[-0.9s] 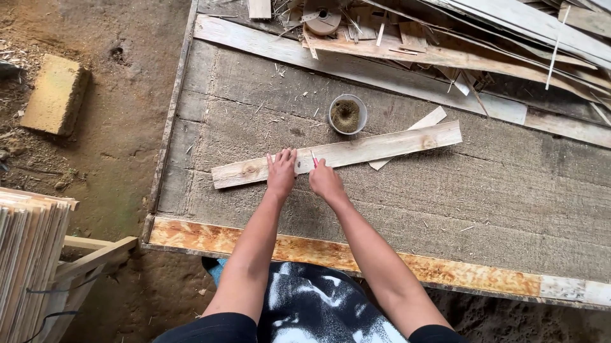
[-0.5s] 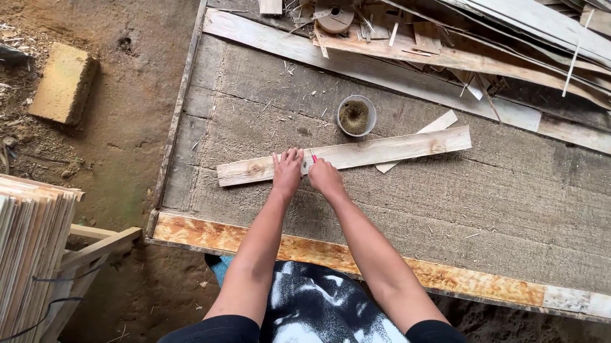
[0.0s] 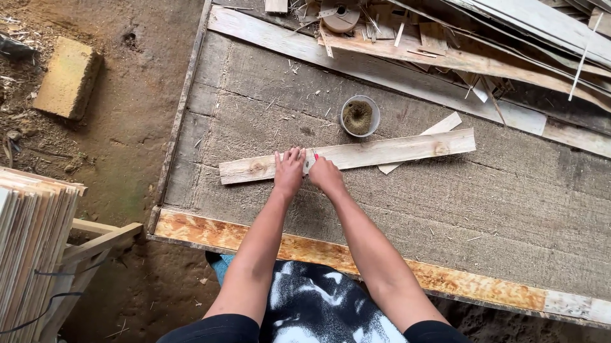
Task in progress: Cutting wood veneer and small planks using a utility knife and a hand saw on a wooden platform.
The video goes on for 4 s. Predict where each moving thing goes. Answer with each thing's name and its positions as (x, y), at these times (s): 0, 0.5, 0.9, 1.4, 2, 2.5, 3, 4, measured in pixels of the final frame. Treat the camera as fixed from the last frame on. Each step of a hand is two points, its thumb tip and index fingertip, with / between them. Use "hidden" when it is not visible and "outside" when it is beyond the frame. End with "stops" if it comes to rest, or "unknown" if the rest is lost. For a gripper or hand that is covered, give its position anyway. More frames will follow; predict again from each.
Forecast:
red utility knife: (316, 157) (320, 178) (326, 171) (319, 159) (323, 174) (329, 171) (321, 157) (318, 157)
left hand: (302, 176)/(304, 153) (303, 177)/(303, 153) (302, 176)/(304, 152) (302, 177)/(305, 152) (305, 154)/(305, 147) (301, 147)/(304, 141) (309, 176)/(310, 155) (307, 178)/(309, 158)
right hand: (315, 169)/(317, 172) (321, 192)/(323, 193) (326, 180)/(326, 184) (318, 166)/(320, 170) (318, 171)/(314, 178) (323, 167)/(318, 174) (320, 167)/(321, 172) (317, 170)/(318, 172)

